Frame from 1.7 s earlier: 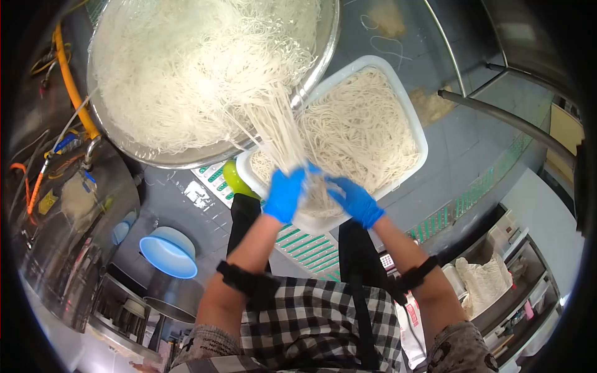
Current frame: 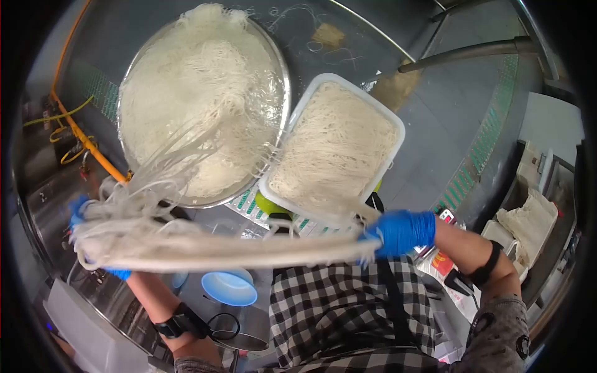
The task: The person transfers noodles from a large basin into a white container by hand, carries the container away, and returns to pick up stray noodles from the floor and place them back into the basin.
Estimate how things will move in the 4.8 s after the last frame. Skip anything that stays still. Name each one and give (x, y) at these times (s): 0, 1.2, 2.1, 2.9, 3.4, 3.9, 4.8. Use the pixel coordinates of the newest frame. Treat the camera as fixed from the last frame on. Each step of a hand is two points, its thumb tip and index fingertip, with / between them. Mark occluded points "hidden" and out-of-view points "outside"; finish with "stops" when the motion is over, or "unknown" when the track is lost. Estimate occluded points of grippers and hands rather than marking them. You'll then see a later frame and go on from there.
bunch of white noodles: (219, 252) (286, 147) (282, 170) (282, 158) (293, 209) hidden (319, 149)
left hand: (106, 232)/(98, 222) (264, 153)/(256, 158) (257, 134)/(273, 132) (293, 203)/(281, 192) (232, 121)/(237, 126) unknown
right hand: (372, 255)/(363, 248) (307, 155)/(307, 145) (332, 226)/(333, 225) (290, 192)/(291, 193) (374, 300)/(357, 296) (384, 359)/(359, 353) (344, 113)/(345, 115)

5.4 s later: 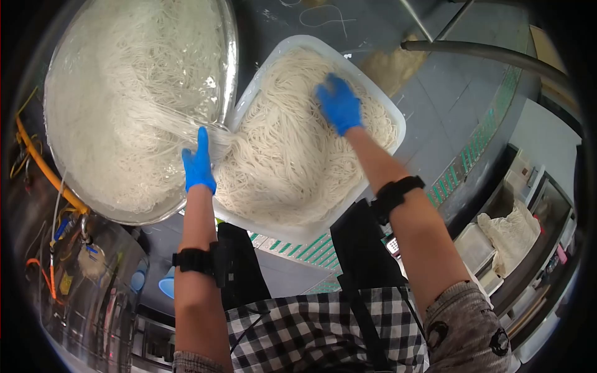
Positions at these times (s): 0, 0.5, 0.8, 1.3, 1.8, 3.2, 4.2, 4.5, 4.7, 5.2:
bunch of white noodles: (219, 140) (211, 148) (232, 191) (223, 220) (239, 185) (275, 200) hidden hidden hidden hidden
left hand: (201, 131)/(199, 146) (201, 133)/(208, 133) (292, 259)/(294, 245) (177, 192)/(203, 180) (283, 241)/(287, 236) (196, 168)/(208, 157) (174, 177)/(188, 188) (117, 173)/(126, 175) (141, 170)/(127, 150) (241, 209)/(243, 204)
right hand: (323, 92)/(331, 81) (288, 171)/(284, 144) (211, 163)/(212, 174) (258, 284)/(254, 279) (234, 182)/(232, 174) (323, 209)/(321, 209) (243, 235)/(259, 254) (343, 181)/(342, 208) (371, 207)/(364, 236) (299, 236)/(291, 228)

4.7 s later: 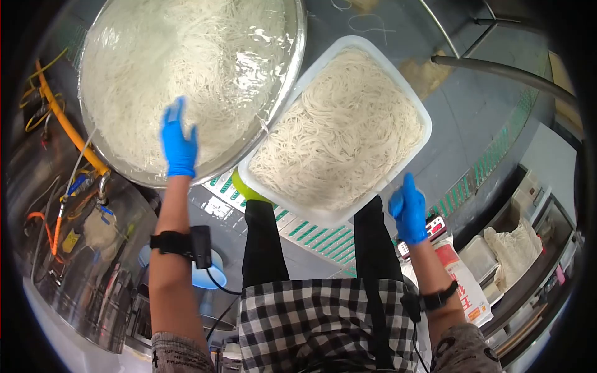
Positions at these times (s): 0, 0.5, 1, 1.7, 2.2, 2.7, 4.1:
left hand: (194, 125)/(187, 101) (291, 174)/(292, 170) (267, 160)/(272, 153) (262, 218)/(256, 211) (267, 217)/(264, 208) (259, 211)/(259, 202) (242, 180)/(243, 171)
right hand: (409, 178)/(402, 205) (350, 196)/(342, 190) (355, 194)/(354, 204) (327, 204)/(330, 196) (300, 197)/(301, 186) (294, 207)/(284, 190) (252, 113)/(244, 79)

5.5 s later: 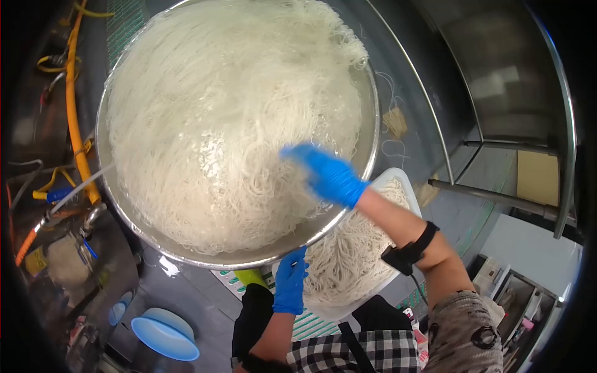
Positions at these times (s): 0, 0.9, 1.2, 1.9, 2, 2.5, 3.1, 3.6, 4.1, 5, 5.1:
bunch of white noodles: (340, 37) (351, 29) (337, 13) (363, 41) (372, 47) (344, 158) hidden hidden hidden (461, 300) (425, 298)
left hand: (302, 262)/(301, 253) (363, 62)/(347, 50) (336, 26)/(330, 20) (352, 53)/(348, 42) (355, 63)/(352, 52) (297, 237)/(289, 215) unknown
right hand: (317, 169)/(300, 145) (368, 116)/(378, 116) (367, 117)/(376, 118) (368, 116)/(377, 117) (368, 116)/(378, 117) (365, 139)/(386, 119) unknown

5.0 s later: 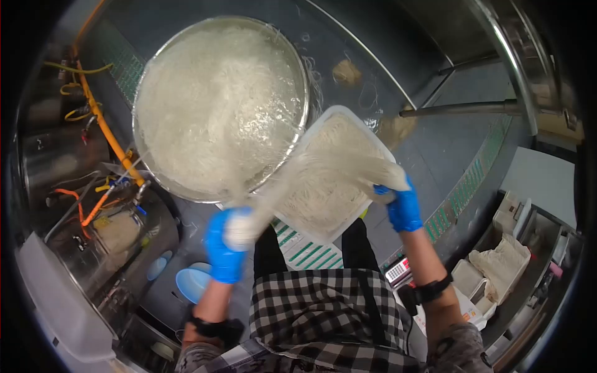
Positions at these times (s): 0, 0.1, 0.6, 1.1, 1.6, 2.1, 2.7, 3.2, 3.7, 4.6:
bunch of white noodles: (312, 168) (320, 184) (309, 176) (284, 158) (300, 186) (315, 178) (308, 157) (312, 171) (291, 182) (303, 179)
left hand: (240, 225)/(234, 211) (287, 221)/(282, 209) (272, 178)/(258, 174) (291, 164)/(283, 160) (274, 122)/(287, 125) (337, 215)/(338, 207) (293, 133)/(291, 128) (314, 201)/(309, 183) (214, 102)/(221, 99) (303, 206)/(303, 201)
right hand: (394, 177)/(389, 168) (370, 174)/(366, 166) (306, 116)/(312, 108) (279, 176)/(277, 175) (336, 232)/(336, 229) (302, 142)/(295, 147) (329, 199)/(324, 198) (321, 196)/(314, 193) (364, 230)/(360, 225) (308, 193)/(303, 192)

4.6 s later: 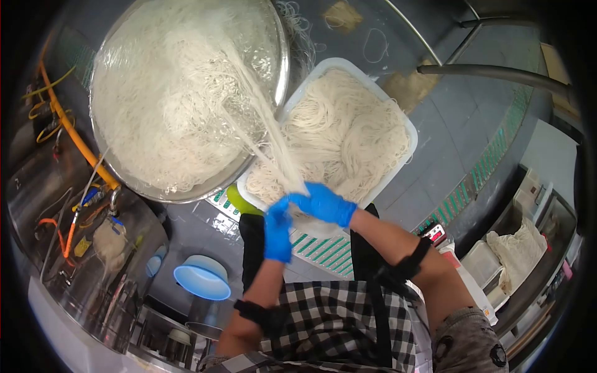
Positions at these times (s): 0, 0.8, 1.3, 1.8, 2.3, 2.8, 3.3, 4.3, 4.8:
bunch of white noodles: (287, 173) (306, 176) (291, 176) (284, 157) (257, 144) (229, 131) (225, 125) (323, 96) (274, 129)
left hand: (290, 212)/(289, 202) (337, 226)/(336, 218) (236, 110)/(260, 111) (305, 199)/(301, 189) (241, 125)/(257, 127) (215, 170)/(213, 165) (235, 160)/(235, 157) (240, 163)/(228, 164) (257, 99)/(264, 100)
right hand: (291, 203)/(286, 199) (275, 151)/(271, 153) (350, 218)/(345, 212) (283, 182)/(282, 179) (342, 170)/(339, 175) (248, 97)/(248, 96) (241, 130)/(242, 123) (343, 125)/(344, 105) (276, 150)/(282, 151)

